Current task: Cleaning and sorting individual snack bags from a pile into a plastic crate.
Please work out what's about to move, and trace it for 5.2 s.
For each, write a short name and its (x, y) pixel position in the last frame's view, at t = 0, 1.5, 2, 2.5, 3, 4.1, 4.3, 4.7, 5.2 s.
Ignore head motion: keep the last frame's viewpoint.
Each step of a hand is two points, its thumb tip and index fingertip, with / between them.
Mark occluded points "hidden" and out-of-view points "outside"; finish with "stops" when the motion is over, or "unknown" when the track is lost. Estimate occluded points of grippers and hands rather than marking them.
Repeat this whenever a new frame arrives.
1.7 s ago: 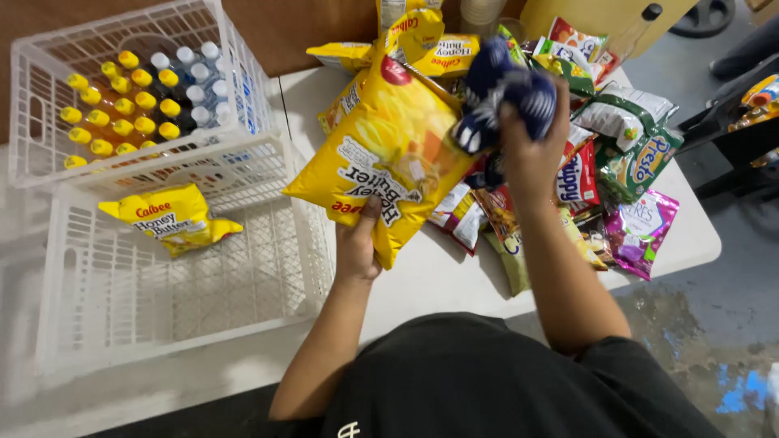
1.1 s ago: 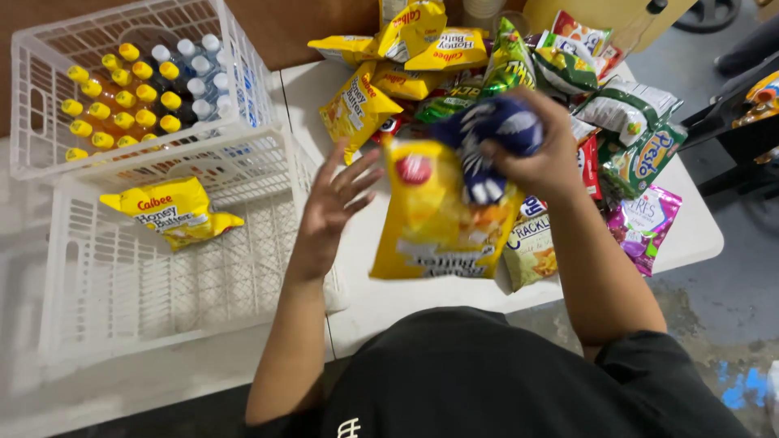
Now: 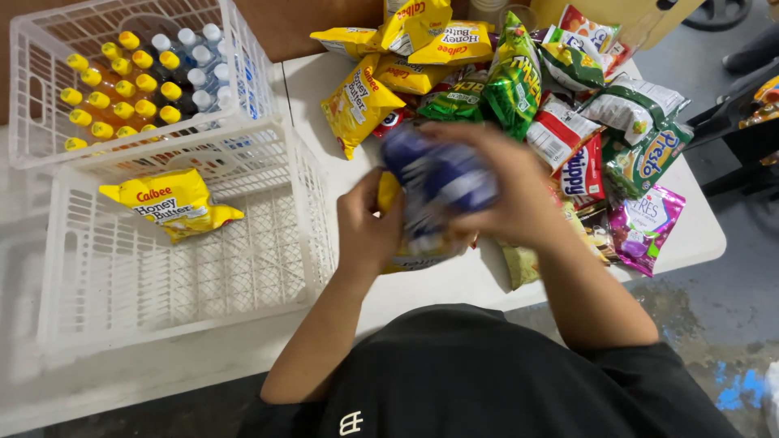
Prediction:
navy and white patterned cloth: (438, 183) (443, 178) (542, 153) (486, 180) (390, 194) (518, 122) (537, 116) (496, 158) (487, 119)
yellow Calbee Honey Butter chip bag: (414, 237) (404, 229) (394, 219) (439, 225) (454, 152) (413, 172) (429, 179) (436, 202) (416, 186)
left hand: (399, 198)/(398, 189) (396, 178)/(405, 181) (320, 172)/(338, 174) (408, 254)/(412, 191) (393, 190)/(401, 198) (363, 194)/(375, 175) (362, 217)/(372, 194) (433, 211)/(409, 142) (375, 165)/(387, 162)
right hand: (445, 229)/(430, 133) (412, 204)/(412, 154) (515, 169)/(537, 123) (459, 210)/(456, 162) (388, 242)/(377, 169) (505, 124)/(510, 119) (509, 117)/(527, 109) (465, 175)/(475, 128) (467, 137)/(504, 76)

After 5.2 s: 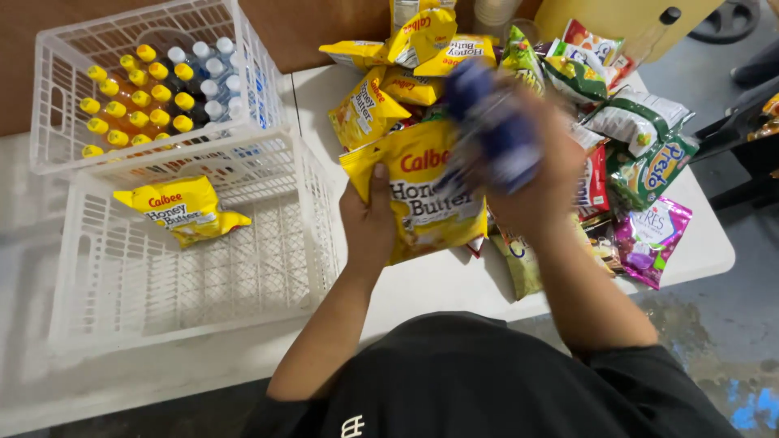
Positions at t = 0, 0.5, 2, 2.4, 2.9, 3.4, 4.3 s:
navy and white patterned cloth: (493, 128) (450, 139) (258, 256) (275, 269) (280, 271) (268, 262) (287, 193)
yellow Calbee Honey Butter chip bag: (420, 192) (407, 203) (191, 221) (207, 254) (204, 247) (197, 247) (205, 248)
left hand: (379, 171)/(391, 168) (367, 177)/(388, 189) (126, 233)/(127, 236) (148, 255)/(170, 263) (147, 250)/(154, 255) (169, 259)/(196, 269) (191, 254)/(186, 270)
right hand: (473, 145)/(510, 85) (426, 156)/(447, 112) (208, 257)/(215, 234) (235, 264)/(243, 243) (234, 276)/(256, 244) (233, 269)/(237, 221) (249, 182)/(252, 174)

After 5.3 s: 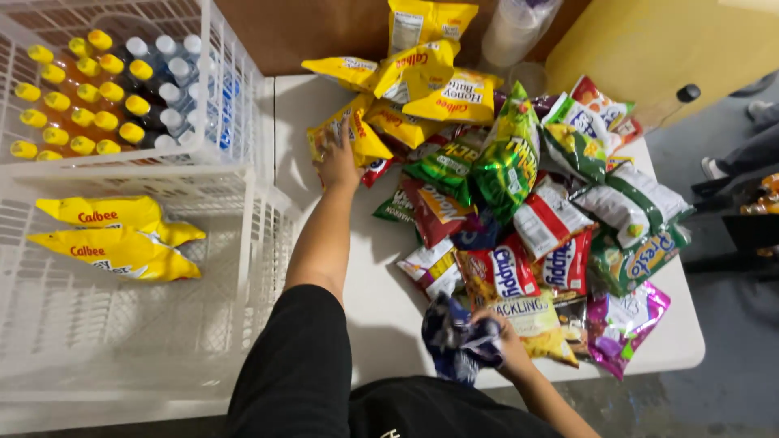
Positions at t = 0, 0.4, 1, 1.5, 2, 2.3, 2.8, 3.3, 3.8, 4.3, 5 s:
navy and white patterned cloth: (460, 341) (466, 342) (368, 245) (308, 326) (285, 352) (379, 297) (424, 316) (415, 288) (289, 371) (292, 370) (360, 299)
yellow Calbee Honey Butter chip bag: (347, 136) (343, 119) (354, 228) (344, 328) (345, 331) (325, 335) (331, 338) (370, 316) (385, 302) (393, 315) (339, 309)
left hand: (361, 170)/(345, 118) (340, 150)/(324, 119) (362, 273)/(356, 221) (343, 372)/(339, 297) (326, 377)/(325, 304) (305, 389)/(300, 309) (191, 367)/(293, 314) (305, 319)/(313, 290) (295, 328)/(303, 312) (290, 326)/(307, 316) (282, 327)/(302, 306)
right hand: (473, 340)/(471, 324) (481, 357)/(474, 309) (351, 293)/(348, 257) (293, 384)/(289, 295) (265, 377)/(261, 323) (356, 326)/(367, 272) (391, 362)/(389, 299) (375, 314)/(395, 244) (292, 383)/(262, 373) (283, 402)/(280, 340) (349, 316)/(350, 280)

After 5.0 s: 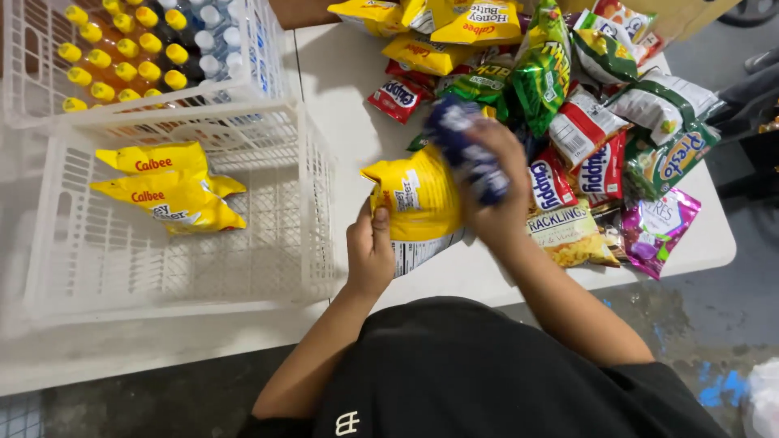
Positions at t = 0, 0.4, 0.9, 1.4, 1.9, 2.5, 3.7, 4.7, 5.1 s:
navy and white patterned cloth: (467, 151) (455, 147) (523, 170) (515, 163) (523, 164) (534, 122) (435, 190) (506, 190) (503, 195)
yellow Calbee Honey Butter chip bag: (424, 201) (405, 202) (413, 193) (403, 197) (453, 198) (446, 215) (407, 245) (404, 238) (437, 232)
left hand: (379, 211)/(392, 197) (354, 221)/(372, 216) (341, 212)/(347, 189) (333, 216)/(332, 192) (381, 207)/(339, 156) (423, 185)/(423, 190) (414, 201)/(410, 204) (349, 204)/(343, 204) (413, 248)/(418, 213)
right hand: (457, 169)/(458, 134) (443, 173)/(446, 137) (494, 182)/(505, 144) (479, 208)/(492, 151) (492, 195)/(498, 142) (497, 181)/(512, 98) (449, 274)/(438, 151) (502, 234)/(505, 159) (514, 218)/(485, 171)

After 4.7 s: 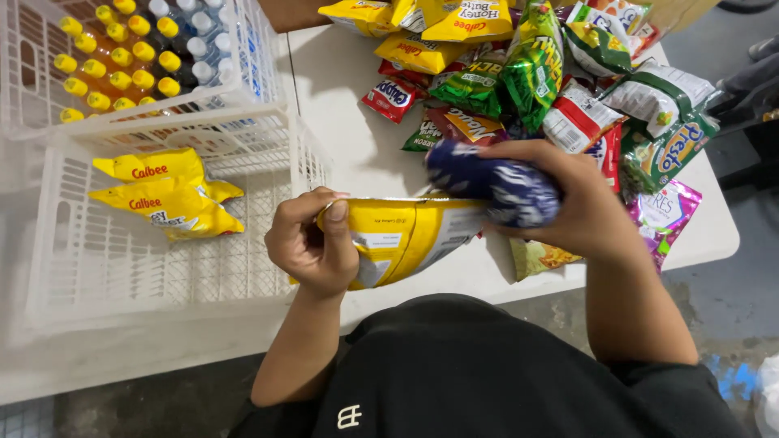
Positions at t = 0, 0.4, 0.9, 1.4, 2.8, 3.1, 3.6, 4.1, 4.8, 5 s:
navy and white patterned cloth: (497, 185) (493, 190) (456, 171) (463, 209) (531, 113) (456, 170) (544, 111) (504, 122) (527, 159) (529, 167)
yellow Calbee Honey Butter chip bag: (396, 237) (429, 230) (428, 230) (443, 241) (449, 211) (431, 219) (448, 208) (415, 182) (392, 151) (390, 156)
left hand: (338, 205)/(333, 205) (405, 247)/(409, 211) (415, 223)/(409, 206) (432, 219)/(432, 228) (411, 201)/(417, 184) (427, 215)/(423, 188) (410, 206)/(411, 216) (381, 191)/(396, 211) (315, 167)/(336, 166) (311, 165)/(330, 164)
right hand: (494, 230)/(493, 154) (505, 213)/(474, 167) (434, 230)/(441, 147) (485, 200)/(458, 191) (485, 137)/(515, 84) (421, 198)/(458, 133) (519, 115)/(532, 102) (455, 160)/(494, 102) (491, 182)/(501, 129) (478, 198)/(505, 143)

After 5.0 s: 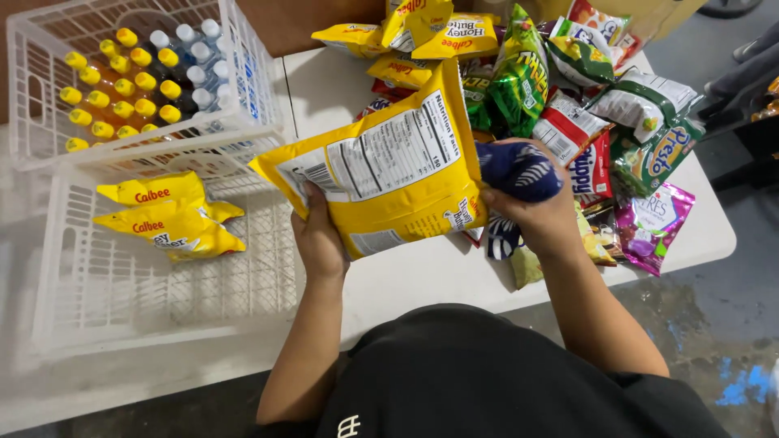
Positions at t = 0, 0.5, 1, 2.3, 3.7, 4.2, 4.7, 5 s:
navy and white patterned cloth: (519, 174) (429, 222) (499, 123) (475, 133) (559, 150) (580, 102) (438, 181) (480, 200)
yellow Calbee Honey Butter chip bag: (383, 168) (393, 146) (408, 165) (389, 168) (443, 211) (434, 207) (413, 239) (421, 240)
left hand: (307, 180)/(326, 177) (410, 197)/(381, 168) (376, 197)/(403, 188) (358, 199)/(379, 187) (415, 203)/(414, 169) (405, 196)/(406, 191) (410, 204)/(411, 193) (399, 199)/(399, 195)
right hand: (470, 206)/(494, 152) (431, 228)/(427, 220) (458, 164)/(495, 109) (448, 153)/(474, 112) (532, 157)/(540, 131) (547, 132)/(574, 72) (423, 219)/(414, 156) (452, 220)/(448, 170)

